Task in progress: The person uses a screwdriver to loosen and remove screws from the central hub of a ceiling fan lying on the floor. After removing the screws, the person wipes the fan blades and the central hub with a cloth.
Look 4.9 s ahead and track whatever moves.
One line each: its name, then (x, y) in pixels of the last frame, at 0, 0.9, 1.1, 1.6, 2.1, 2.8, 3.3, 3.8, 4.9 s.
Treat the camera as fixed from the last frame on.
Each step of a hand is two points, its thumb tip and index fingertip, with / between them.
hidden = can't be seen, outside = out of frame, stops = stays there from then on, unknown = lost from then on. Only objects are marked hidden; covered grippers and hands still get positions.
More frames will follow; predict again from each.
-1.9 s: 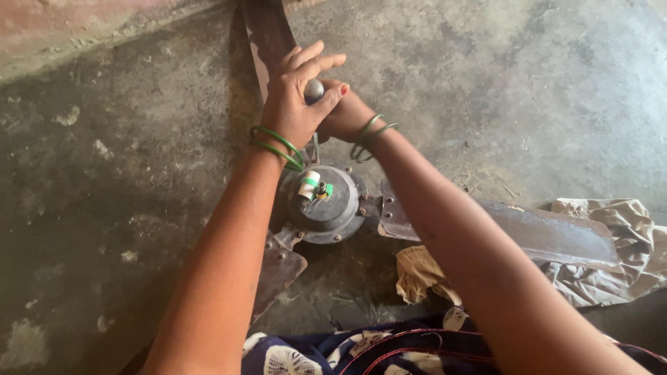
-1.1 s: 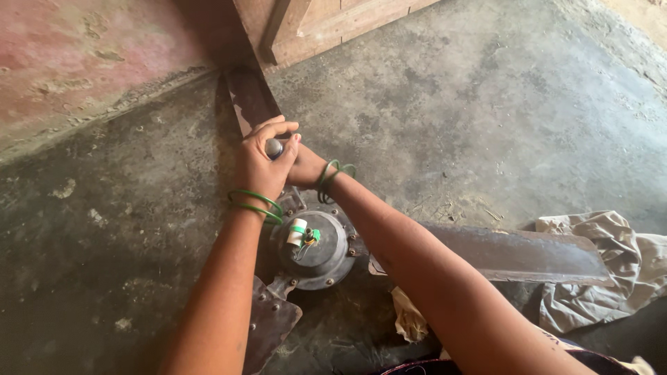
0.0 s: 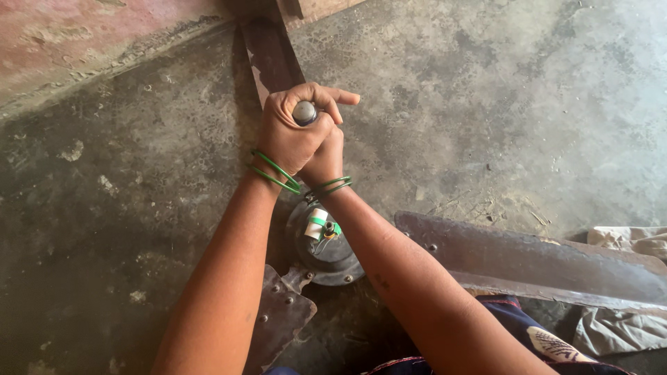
blue-handled screwdriver: (304, 114) (309, 114) (309, 117) (317, 125) (319, 149) (344, 176) (361, 175) (369, 165) (416, 187)
left hand: (323, 119)/(333, 122) (325, 123)/(335, 126) (324, 126)/(336, 129) (334, 128)/(346, 123) (352, 143)/(336, 112) (363, 167)/(355, 123) (376, 189)/(368, 167) (377, 163)/(372, 146) (365, 195)/(356, 180)
right hand: (281, 130)/(291, 124) (286, 126)/(295, 121) (287, 128)/(297, 120) (294, 135)/(299, 125) (312, 166)/(309, 141) (361, 181)/(333, 163) (375, 192)/(358, 169) (389, 168)/(368, 155) (443, 194)/(439, 174)

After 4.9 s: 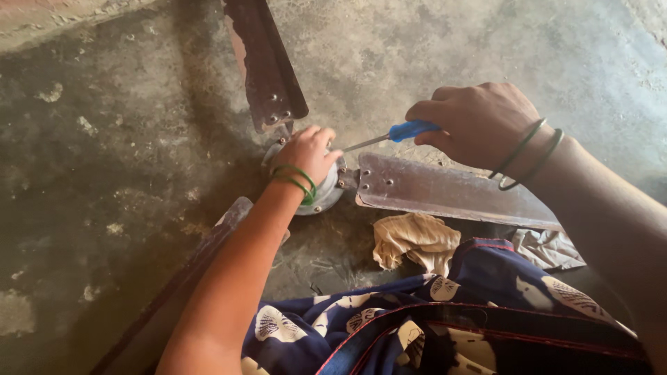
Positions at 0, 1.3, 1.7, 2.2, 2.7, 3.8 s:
blue-handled screwdriver: (392, 135) (380, 146) (379, 146) (376, 146) stops
left hand: (339, 154)/(331, 138) (335, 193)/(336, 171) stops
right hand: (416, 141)/(413, 124) (402, 153)/(394, 135) (402, 154)/(394, 136) (398, 155)/(390, 136) (397, 153)/(389, 136) (394, 157)/(384, 137)

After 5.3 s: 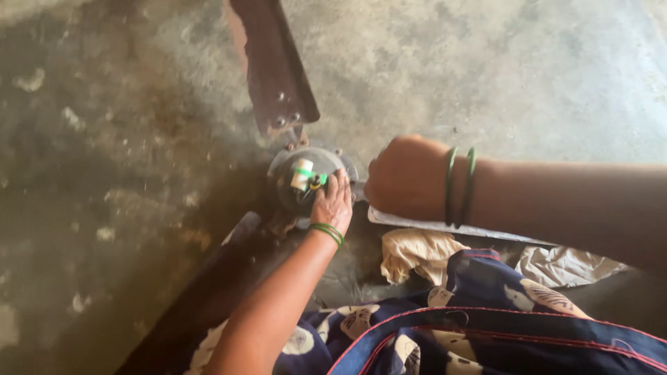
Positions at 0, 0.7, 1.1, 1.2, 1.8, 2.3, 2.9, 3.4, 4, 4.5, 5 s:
blue-handled screwdriver: hidden hidden hidden hidden (417, 163) (340, 167) (259, 170) (305, 184) (341, 211) (318, 226) (305, 184)
left hand: (343, 199)/(343, 176) (349, 203)/(352, 179) (343, 205)/(346, 183) (340, 204)/(343, 184) (345, 208)/(340, 176) (328, 144)/(338, 137) (243, 137)/(252, 131) (250, 165)/(248, 163) (259, 234)/(251, 215) (260, 232)/(259, 216) (255, 149)/(269, 151)
right hand: (388, 207)/(404, 197) (406, 198)/(414, 197) (401, 199)/(406, 198) (401, 193)/(406, 192) (444, 186)/(441, 163) (368, 223)/(361, 183) (334, 221)/(325, 198) (366, 207)/(358, 189) (394, 216)/(374, 192) (366, 227)/(353, 206) (356, 196)/(345, 167)

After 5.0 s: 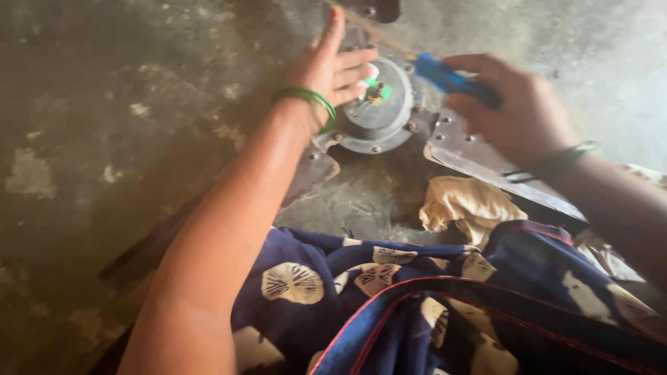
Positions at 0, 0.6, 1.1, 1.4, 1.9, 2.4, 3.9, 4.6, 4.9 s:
blue-handled screwdriver: (412, 57) (183, 39) (199, 93) (200, 92) (202, 75) (216, 84) stops
small tan rag: (468, 208) (468, 208) (468, 208) (468, 208) (468, 208) (469, 207) (537, 98) outside (661, 303)
large cream cloth: (610, 255) (610, 255) (610, 255) (610, 255) (610, 255) (610, 255) (610, 255) (610, 255) outside
left hand: (337, 19)/(347, 31) outside (202, 96)/(201, 95) (198, 103)/(196, 96) (205, 105)/(193, 87) (259, 59)/(243, 33) (477, 120)/(480, 71) (508, 121)/(509, 97) (499, 110)/(499, 91)
right hand: (449, 104)/(446, 64) (445, 144)/(443, 121) (443, 132)/(439, 121) (440, 128)/(434, 117) (440, 131)/(434, 114) (437, 208)/(420, 193) (506, 105)/(530, 51) (647, 268)/(652, 256) (613, 259)/(626, 263)

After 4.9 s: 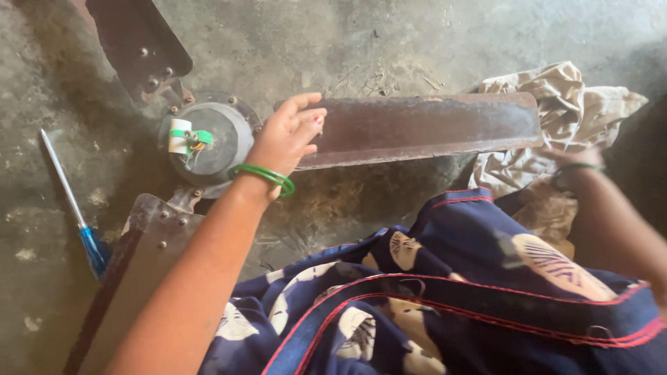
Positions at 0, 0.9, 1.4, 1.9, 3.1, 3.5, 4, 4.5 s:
large cream cloth: (558, 120) outside outside outside (207, 60) (271, 70) (451, 91) (296, 121)
left hand: (316, 121)/(316, 100) outside outside (81, 43)/outside (159, 91)/(148, 51) (224, 131)/(217, 109) (182, 159)/(173, 145) (211, 205)/(151, 169)
right hand: (531, 168)/(544, 164) (474, 116)/(480, 108) outside outside (173, 85)/(122, 14) (267, 84)/(252, 42) (418, 95)/(405, 70) (315, 169)/(287, 118)

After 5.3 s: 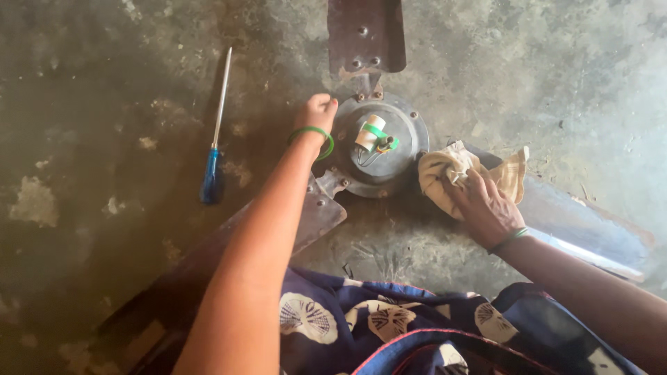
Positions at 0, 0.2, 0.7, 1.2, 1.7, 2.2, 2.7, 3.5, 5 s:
three-blade ceiling fan: (378, 145) (376, 147) (374, 150) (387, 138) (387, 138) (387, 138) (387, 138) (387, 138) (386, 127)
large cream cloth: (464, 179) (461, 177) (473, 162) (450, 108) (361, 131) (331, 172) (382, 151) (375, 152) (507, 183)
left hand: (335, 99)/(330, 96) (337, 84)/(335, 90) (325, 93)/(308, 91) (470, 115)/(454, 85) (373, 116)/(361, 96) (339, 164)/(326, 143) (377, 180)/(363, 160) (316, 228)/(308, 227) (308, 147)/(297, 145)
right hand: (461, 209)/(442, 176) (464, 208)/(439, 177) (474, 191)/(452, 163) (439, 174)/(467, 105) (484, 143)/(483, 134) (461, 145)/(451, 144) (407, 174)/(407, 120) (403, 161)/(384, 121) (503, 183)/(509, 155)

